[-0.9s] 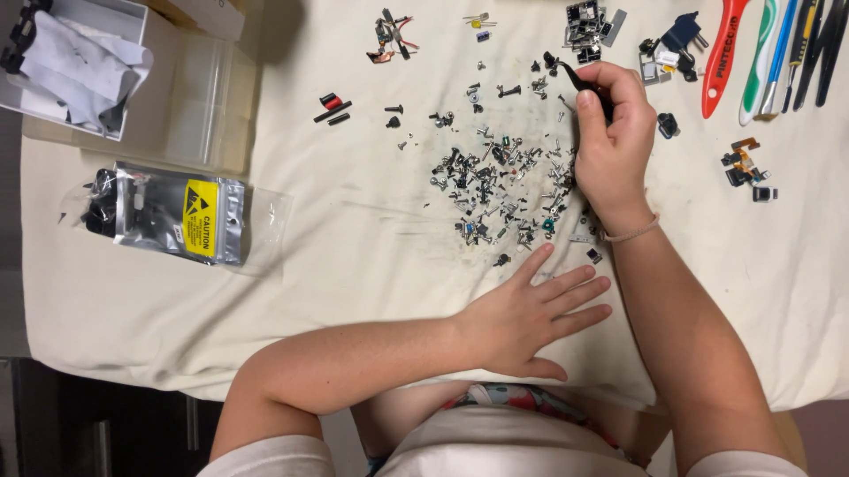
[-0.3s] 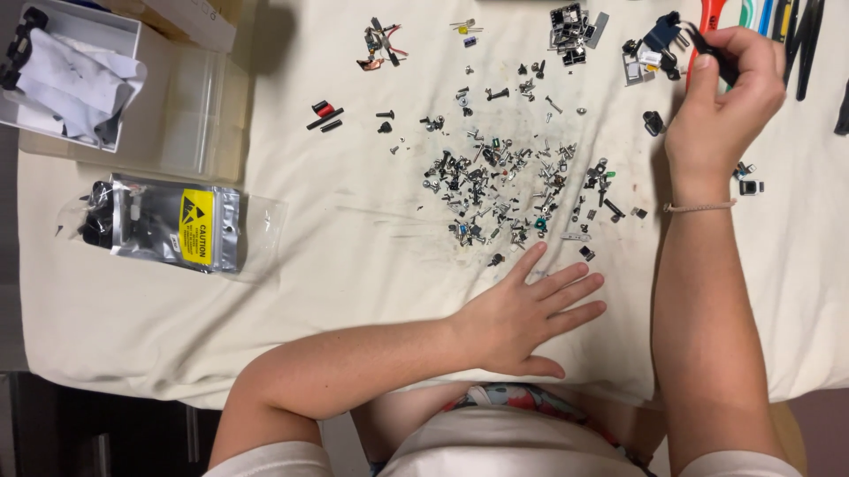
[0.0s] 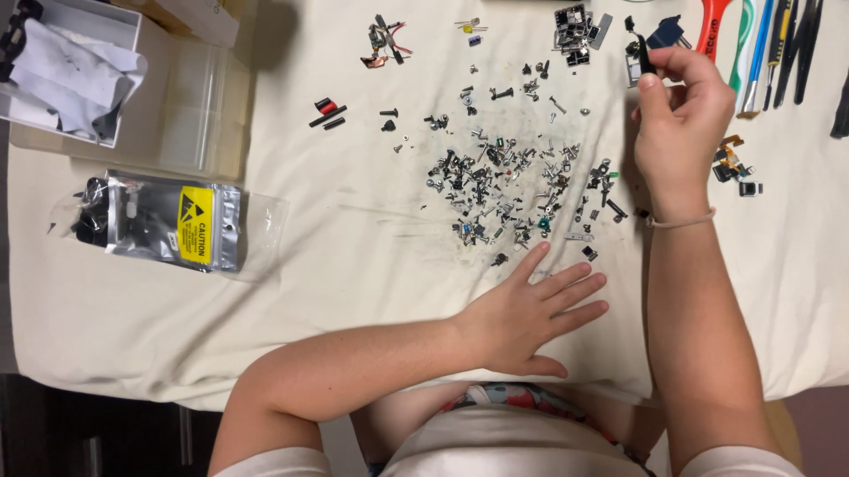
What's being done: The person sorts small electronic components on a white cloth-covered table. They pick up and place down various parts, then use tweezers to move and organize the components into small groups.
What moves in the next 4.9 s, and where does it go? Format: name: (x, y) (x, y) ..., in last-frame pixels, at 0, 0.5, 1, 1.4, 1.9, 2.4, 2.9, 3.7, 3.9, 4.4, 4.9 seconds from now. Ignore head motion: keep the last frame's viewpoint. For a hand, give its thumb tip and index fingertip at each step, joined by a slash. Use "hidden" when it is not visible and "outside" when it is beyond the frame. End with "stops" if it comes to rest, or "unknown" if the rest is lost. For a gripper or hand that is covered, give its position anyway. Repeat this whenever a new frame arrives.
black curved tweezers: (646, 61) (795, 87) (693, 164) (683, 162) (654, 189) (646, 189) (638, 184) (707, 95) (683, 146) (652, 184) (653, 177)
small black component: (629, 24) (640, 82) (651, 133) stops
right hand: (649, 76)/(649, 58) (791, 110)/(808, 92) (693, 167)/(686, 151) (682, 169)/(679, 151) (643, 192)/(639, 176) (634, 191)/(629, 176) (636, 189)/(633, 177) (706, 101)/(706, 72) (679, 151)/(681, 130) (646, 188)/(640, 170) (653, 179)/(652, 168)

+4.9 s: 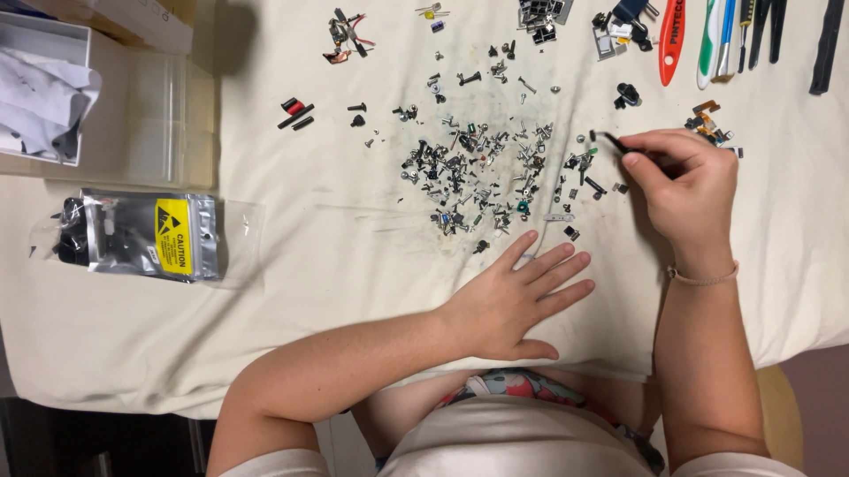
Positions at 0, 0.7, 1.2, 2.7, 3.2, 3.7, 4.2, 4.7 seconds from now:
black curved tweezers: (627, 150) (640, 82) (514, 126) (502, 105) (521, 136) stops
right hand: (628, 152)/(626, 140) (631, 82)/(627, 52) (520, 128)/(504, 116) (499, 106)/(486, 89) (519, 136)/(503, 128) (525, 138)/(505, 131) (525, 142)/(503, 134) (520, 139)/(499, 135)

